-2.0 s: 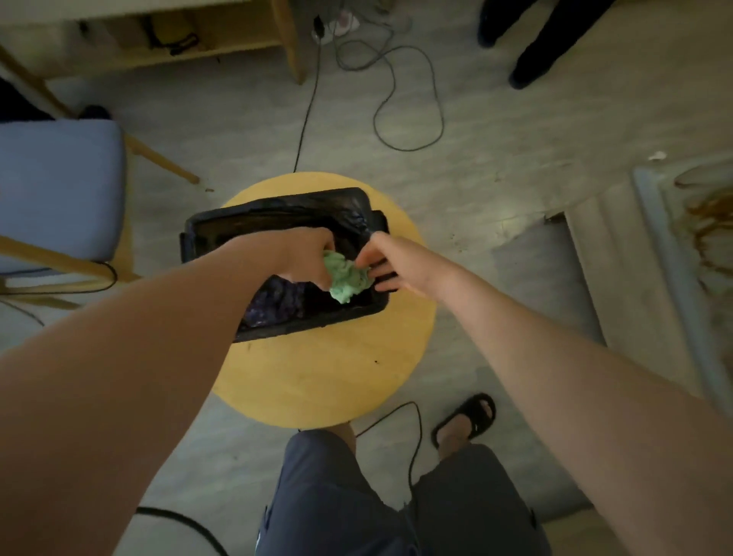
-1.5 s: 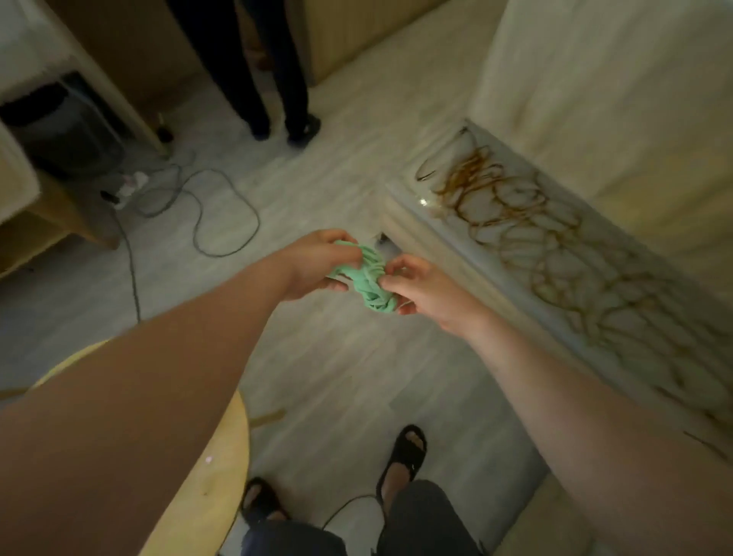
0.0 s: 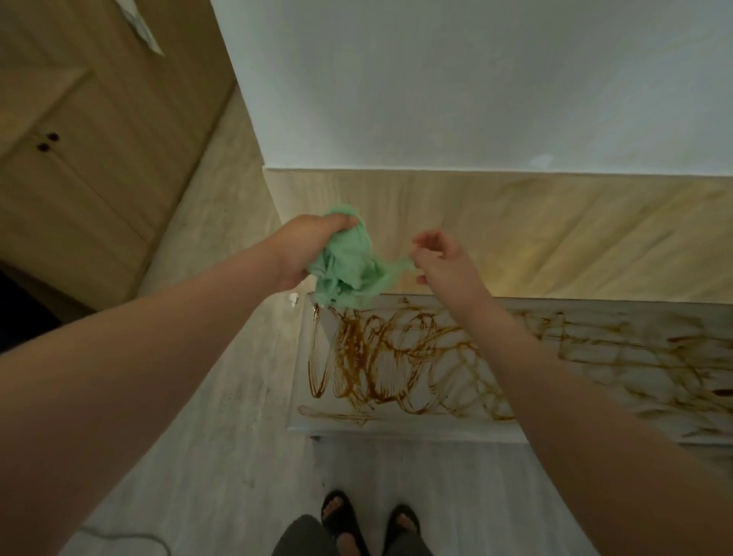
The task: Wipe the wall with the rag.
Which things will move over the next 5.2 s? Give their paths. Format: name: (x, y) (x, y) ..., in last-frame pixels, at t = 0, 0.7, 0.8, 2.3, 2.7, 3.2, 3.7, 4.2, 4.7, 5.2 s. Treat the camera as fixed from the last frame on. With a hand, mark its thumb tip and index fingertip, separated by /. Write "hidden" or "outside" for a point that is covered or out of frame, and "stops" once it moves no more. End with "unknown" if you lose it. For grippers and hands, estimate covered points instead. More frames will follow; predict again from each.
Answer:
green rag: (349, 264) (334, 254) (336, 259) (369, 196) (332, 183) (322, 250) (320, 270) (364, 275) (373, 287) (362, 281)
left hand: (356, 220)/(356, 235) (316, 207)/(321, 224) (319, 203)/(325, 225) (310, 222)/(308, 197) (296, 230)/(295, 205) (278, 249)/(287, 224) (283, 245)/(296, 220) (316, 251)/(328, 225) (339, 247)/(352, 221) (339, 249)/(353, 220)
right hand: (410, 243)/(412, 242) (374, 227)/(364, 237) (355, 237)/(359, 243) (349, 211)/(365, 185) (311, 209)/(316, 182) (337, 270)/(325, 252) (330, 290)/(325, 277) (335, 276)/(373, 269) (338, 297)/(373, 287) (339, 277)/(379, 277)

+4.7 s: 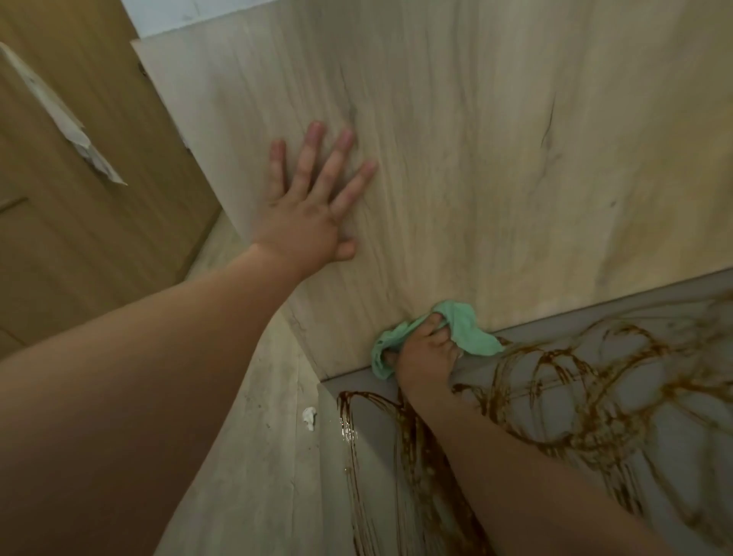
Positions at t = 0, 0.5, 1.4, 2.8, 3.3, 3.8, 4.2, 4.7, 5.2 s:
green rag: (438, 331) (415, 324) (564, 284) (552, 105) outside outside outside (687, 50) (602, 217)
left hand: (356, 241)/(368, 155) (358, 245)/(369, 158) (468, 176)/(505, 123) (550, 12)/outside outside outside (587, 4)/outside (587, 5)/outside (588, 6)/outside
right hand: (379, 372)/(437, 333) (372, 328)/(442, 309) (539, 276)/(582, 283) (488, 152)/(536, 62) (563, 31)/outside outside outside (653, 49)/(713, 7) (595, 197)/(622, 197)

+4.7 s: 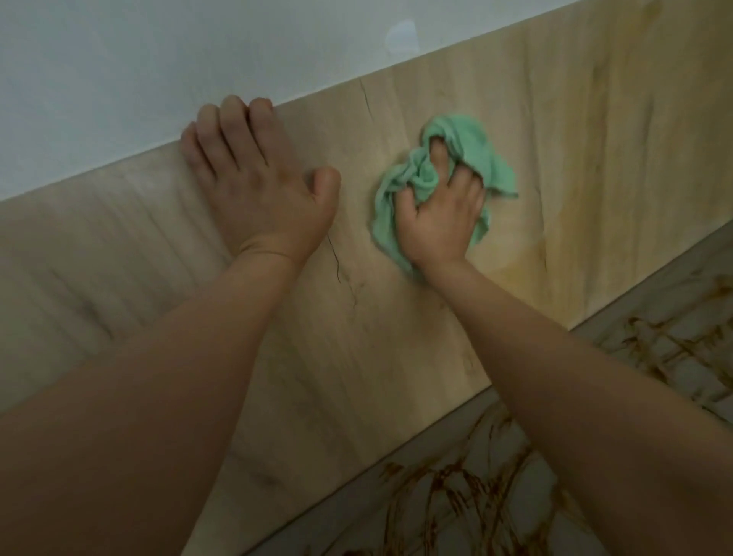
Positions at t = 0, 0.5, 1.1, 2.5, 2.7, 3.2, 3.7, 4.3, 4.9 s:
green rag: (435, 179) (436, 319) (461, 362) (399, 114) (515, 105) (429, 324) (482, 397) (471, 413) (520, 418)
left hand: (309, 170)/(254, 116) (310, 171)/(252, 113) (311, 173)/(250, 109) (316, 161)/(252, 115) (316, 169)/(255, 118) (310, 171)/(253, 115) (524, 372)/(472, 338) (391, 383)/(373, 378) (502, 334)/(521, 356)
right hand: (406, 183)/(442, 145) (419, 305)/(451, 294) (458, 366)/(485, 361) (367, 125)/(403, 74) (502, 88)/(542, 79) (443, 284)/(418, 289) (455, 295)/(400, 350) (520, 319)/(483, 328) (582, 325)/(572, 346)

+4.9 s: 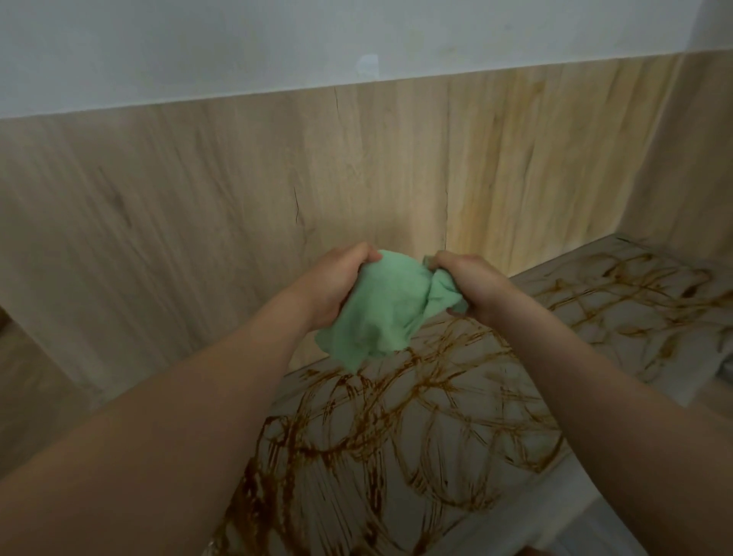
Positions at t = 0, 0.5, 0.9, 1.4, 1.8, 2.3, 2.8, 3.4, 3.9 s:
green rag: (387, 306) (396, 308) (432, 313) (386, 325) (381, 302) (423, 232) (439, 101) (472, 89) (509, 89)
left hand: (383, 254)/(392, 270) (394, 263)/(366, 258) (427, 286)/(427, 296) (398, 261)/(397, 279) (321, 245)/(324, 255) (352, 98)/(349, 103) (457, 26)/(465, 28) (463, 54)/(483, 43) (462, 47)/(487, 39)
right hand: (430, 263)/(425, 276) (409, 266)/(393, 275) (434, 269)/(430, 268) (410, 269)/(371, 277) (417, 277)/(381, 274) (477, 212)/(435, 213) (445, 83)/(451, 113) (454, 86)/(481, 83) (504, 76)/(521, 93)

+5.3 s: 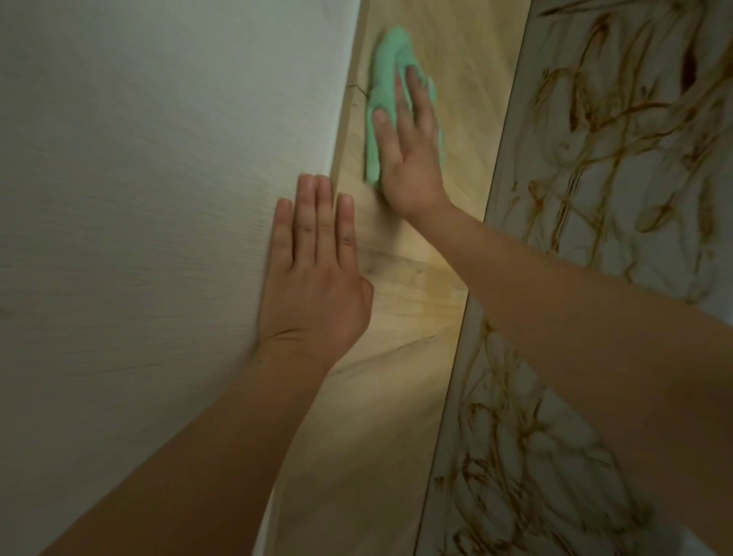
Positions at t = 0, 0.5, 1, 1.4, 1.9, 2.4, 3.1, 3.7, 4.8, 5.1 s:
green rag: (397, 101) (409, 343) (432, 335) (451, 293) (462, 294) (443, 380) (435, 395) (449, 338) (445, 228) (443, 152)
left hand: (363, 261)/(340, 185) (363, 261)/(346, 186) (371, 268)/(345, 187) (374, 268)/(351, 186) (372, 266)/(353, 186) (373, 267)/(355, 191) (370, 268)/(351, 192) (372, 265)/(354, 187) (368, 261)/(350, 185) (367, 261)/(350, 182)
right hand: (382, 113)/(397, 79) (413, 334)/(426, 328) (433, 318)/(445, 318) (452, 278)/(457, 288) (460, 286)/(465, 290) (448, 367)/(450, 374) (448, 352)/(432, 357) (460, 290)/(443, 298) (444, 215)/(459, 220) (437, 155)/(456, 148)

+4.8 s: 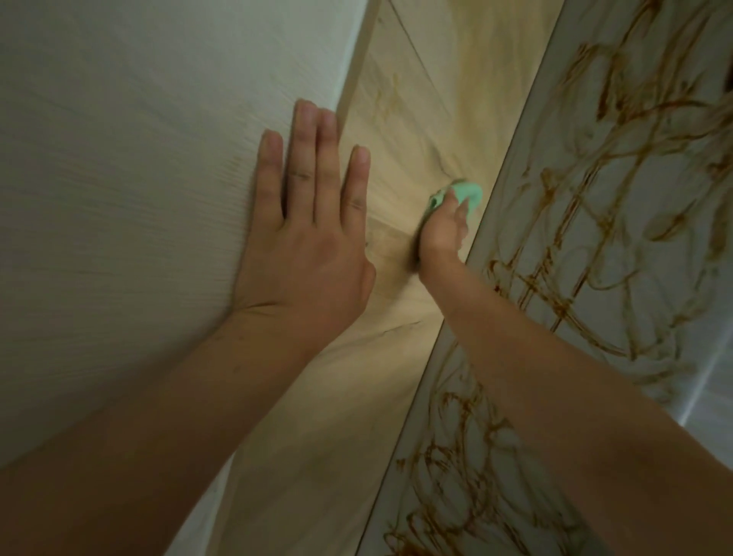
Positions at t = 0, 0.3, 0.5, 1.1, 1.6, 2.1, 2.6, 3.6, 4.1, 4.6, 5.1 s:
green rag: (451, 206) (467, 116) (441, 225) (410, 95) (480, 145) (663, 188) (646, 41) outside (456, 94) (492, 115) (484, 117)
left hand: (369, 231)/(361, 130) (368, 231)/(361, 126) (367, 230)/(358, 125) (367, 234)/(354, 123) (375, 241)/(348, 133) outside/(630, 232) unknown
right hand: (454, 191)/(468, 200) (460, 118)/(480, 114) (440, 211)/(454, 220) (385, 108)/(425, 59) (531, 72)/(462, 102) outside/(536, 124) outside/(642, 52) outside (456, 88)/(433, 90) (501, 84)/(506, 94) (489, 93)/(499, 98)

